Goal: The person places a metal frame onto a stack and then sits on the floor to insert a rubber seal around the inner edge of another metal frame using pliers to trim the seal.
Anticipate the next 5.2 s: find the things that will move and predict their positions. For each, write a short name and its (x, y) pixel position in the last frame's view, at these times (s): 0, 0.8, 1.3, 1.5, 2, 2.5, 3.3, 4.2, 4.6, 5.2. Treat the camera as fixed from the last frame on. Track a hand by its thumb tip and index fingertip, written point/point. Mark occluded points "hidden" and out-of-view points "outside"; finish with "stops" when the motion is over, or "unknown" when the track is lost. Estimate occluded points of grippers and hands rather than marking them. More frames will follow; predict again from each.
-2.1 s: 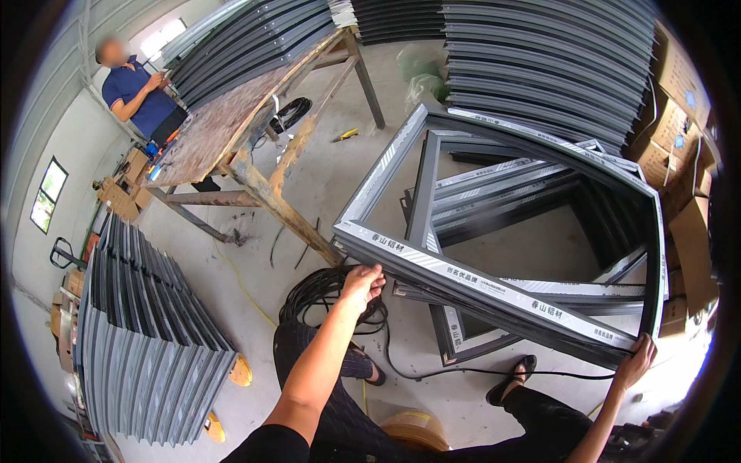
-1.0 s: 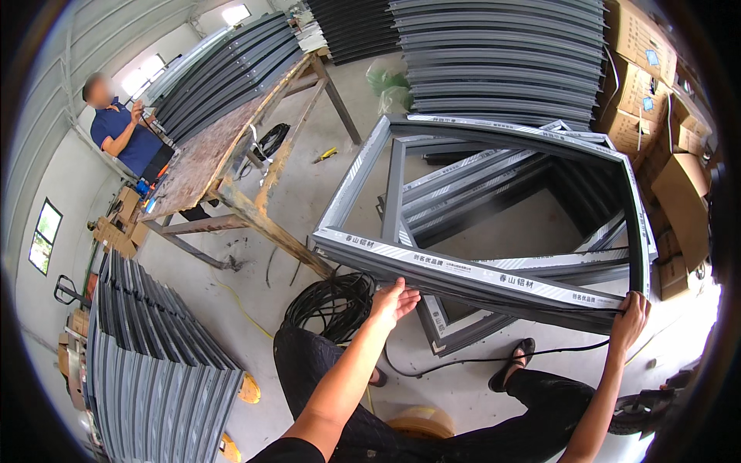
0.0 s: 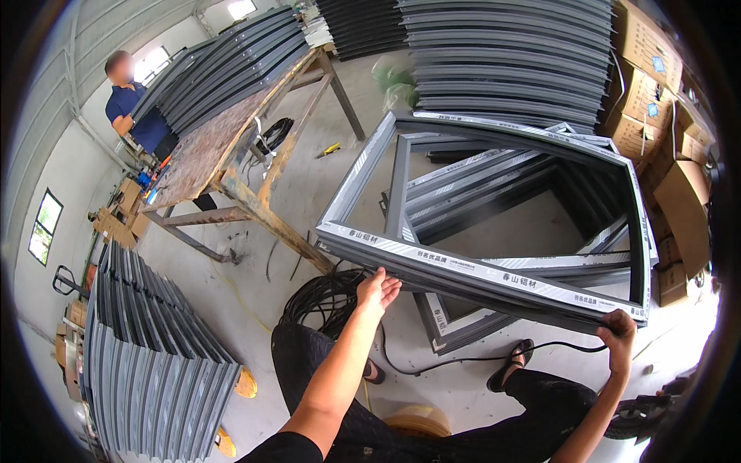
grey aluminium window frame with printed white tape: (489, 215) (496, 218) (487, 220) (486, 219) (479, 212) (480, 220) (481, 234) (493, 240) stops
black rubber seal strip: (509, 354) (507, 358) (505, 358) (500, 357) (498, 346) (498, 357) (566, 411) (579, 401) stops
left hand: (383, 267)/(387, 276) (416, 280)/(416, 284) (392, 269)/(394, 275) (377, 270)/(377, 277) (369, 288)/(372, 272) (352, 261)/(350, 240) (387, 263)/(403, 279) (420, 283)/(424, 290) (447, 306)/(449, 313) (416, 281)/(414, 288)
right hand: (600, 333)/(606, 321) (601, 318)/(601, 318) (604, 319)/(605, 316) (604, 319)/(609, 308) (604, 305)/(604, 295) (583, 312)/(587, 305) (601, 423)/(623, 408) (614, 410)/(625, 399) (611, 408)/(621, 398) (610, 409)/(617, 401)

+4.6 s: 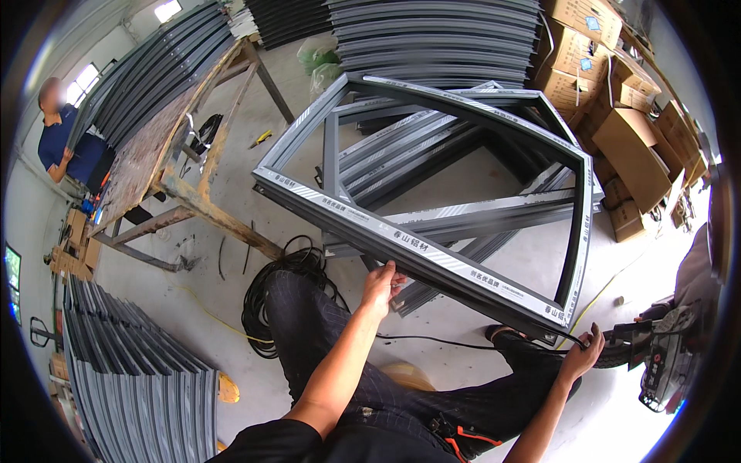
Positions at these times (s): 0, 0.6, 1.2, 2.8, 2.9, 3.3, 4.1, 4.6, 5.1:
grey aluminium window frame with printed white tape: (434, 194) (432, 196) (437, 196) (444, 189) (445, 189) (445, 189) (426, 171) (414, 176) (420, 180)
black rubber seal strip: (556, 332) (554, 334) (558, 334) (554, 334) (555, 334) (563, 337) (480, 326) (415, 352) (441, 361)
left hand: (396, 262)/(400, 270) (361, 244)/(361, 252) (365, 244)/(372, 255) (451, 292)/(451, 299) (451, 292)/(450, 299) (431, 283)/(424, 284) (393, 206)/(346, 200) (352, 255)/(359, 259) (372, 247)/(380, 255)
right hand: (589, 335)/(597, 324) (588, 336)/(593, 328) (585, 335)/(590, 327) (570, 342)/(570, 331) (569, 341)/(569, 330) (580, 335)/(583, 325) (497, 307)/(509, 285) (431, 378)/(427, 356) (459, 377)/(458, 369)

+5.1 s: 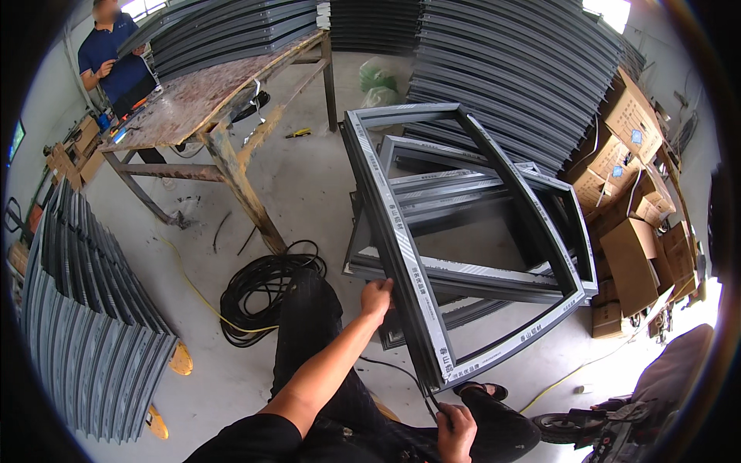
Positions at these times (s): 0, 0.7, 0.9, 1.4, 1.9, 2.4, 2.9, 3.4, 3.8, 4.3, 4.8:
grey aluminium window frame with printed white tape: (461, 234) (464, 243) (463, 241) (459, 232) (455, 221) (454, 217) (458, 222) (449, 223) (461, 233) (462, 232) (471, 244)
black rubber seal strip: (428, 397) (426, 398) (427, 398) (414, 372) (414, 367) (425, 359) (424, 365) (425, 370) (428, 393) (426, 397) (374, 372)
left hand: (390, 277)/(393, 287) (400, 301)/(399, 308) (406, 314)/(404, 321) (410, 319)/(410, 329) (414, 330)/(414, 340) (429, 334)/(426, 346) (428, 343)/(427, 354) (424, 361)/(422, 368) (416, 334)/(417, 343) (396, 305)/(405, 318) (383, 283)/(387, 293)
right hand: (446, 414)/(448, 407) (434, 415)/(432, 408) (436, 412)/(434, 407) (426, 410)/(424, 403) (414, 410)/(420, 403) (445, 400)/(447, 396) (447, 400)/(454, 396) (436, 406)/(444, 404) (457, 402)/(459, 397) (501, 323)/(510, 335) (470, 333)/(475, 350)

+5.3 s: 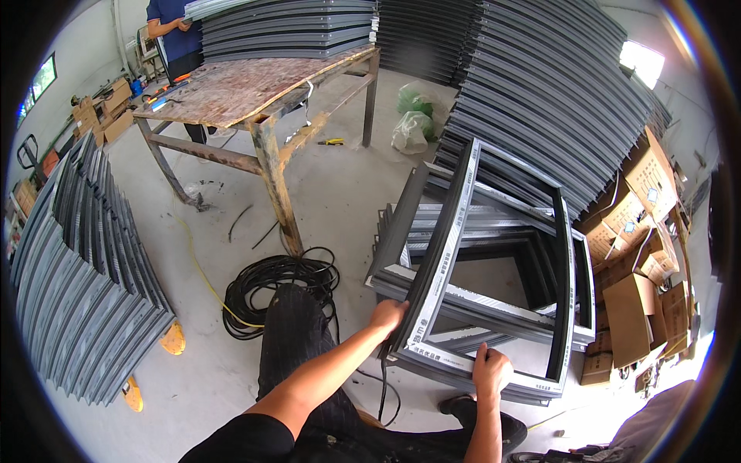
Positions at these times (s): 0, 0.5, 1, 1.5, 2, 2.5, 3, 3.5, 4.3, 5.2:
black rubber seal strip: (383, 373) (374, 386) (375, 379) (378, 375) (380, 373) (380, 376) (374, 378) (383, 374) (378, 362) (374, 360)
orange-handled cutting pliers: hidden outside outside outside outside (406, 462) (402, 452) (399, 440) (402, 385) (397, 379)
left hand: (407, 302)/(403, 313) (377, 366)/(381, 374) (374, 365)/(375, 368) (377, 360)/(377, 367) (378, 359)/(382, 365) (384, 361)/(386, 367) (385, 356)/(390, 364) (383, 358)/(385, 366) (378, 362)/(375, 364) (372, 361)/(368, 361)
right hand: (486, 346)/(485, 360) (484, 343)/(485, 357) (485, 344)/(485, 359) (485, 345)/(485, 361) (485, 347)/(485, 361) outside/(411, 456) outside/(407, 455) (396, 445)/(390, 437) (395, 396)/(400, 377) (391, 391)/(393, 372)

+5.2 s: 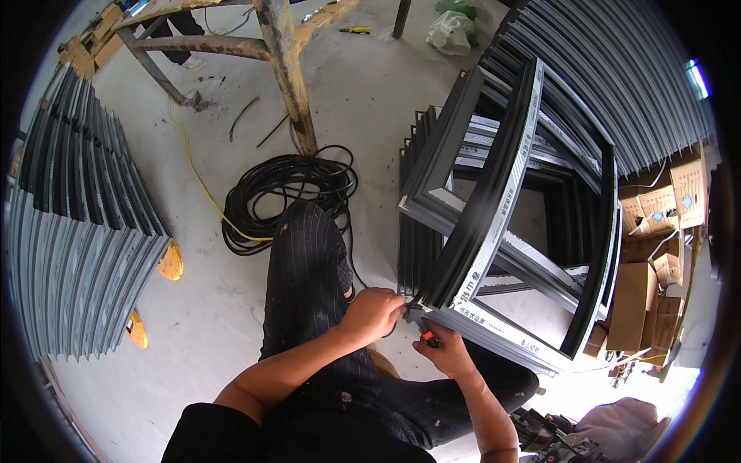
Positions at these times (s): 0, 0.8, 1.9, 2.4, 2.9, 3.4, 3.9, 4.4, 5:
black rubber seal strip: (404, 308) (402, 310) (403, 319) (392, 321) (397, 323) (400, 314) (395, 316) (397, 311) (423, 311)
orange-handled cutting pliers: (426, 332) (424, 330) (409, 443) (417, 442) stops
left hand: (401, 310)/(397, 308) (401, 308)/(396, 307) (402, 305)/(405, 309) (403, 307)/(406, 310) (400, 304)/(397, 305) (419, 276)/(416, 280) (416, 286)/(410, 288) (405, 285)/(406, 291) (405, 302)/(404, 303)
right hand: (417, 346)/(421, 322) (415, 345)/(420, 323) (403, 449)/(414, 436) (414, 445)/(424, 435) (388, 340)/(396, 328) (398, 348)/(386, 345) (392, 345)/(380, 341) (400, 338)/(393, 341) (440, 326)/(449, 325)

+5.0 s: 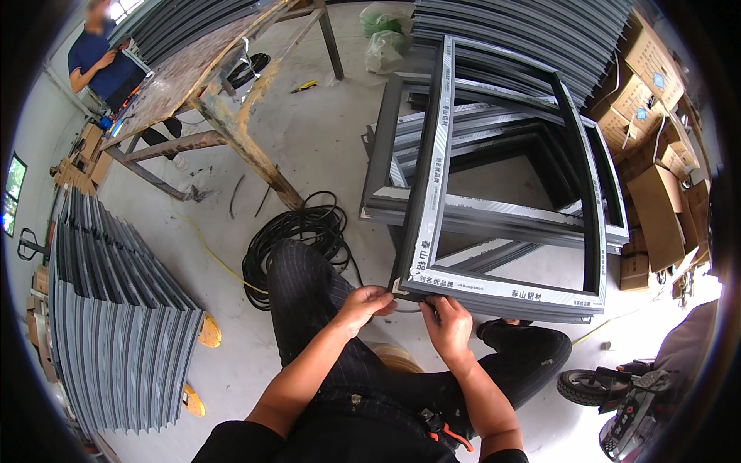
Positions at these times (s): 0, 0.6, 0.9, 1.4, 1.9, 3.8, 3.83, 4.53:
grey aluminium window frame with printed white tape: (507, 181) (507, 181) (507, 181) (507, 181) (507, 181) (487, 185) (480, 186) (470, 185)
black rubber seal strip: (408, 299) (404, 295) (403, 294) (404, 294) (405, 298) (435, 301) (423, 302) (401, 316)
left hand: (390, 296)/(393, 298) (392, 276)/(383, 275) (393, 275)/(385, 275) (393, 280)/(384, 281) (395, 291)/(394, 299) (351, 247)/(359, 258) (342, 237)/(349, 246) (329, 190)/(333, 195)
right hand: (426, 307)/(433, 303) (424, 309)/(426, 301) (422, 309)/(422, 302) (423, 308)/(423, 301) (423, 309)/(424, 302) (502, 297)/(511, 304) (490, 297)/(499, 300) (446, 299)/(449, 281)

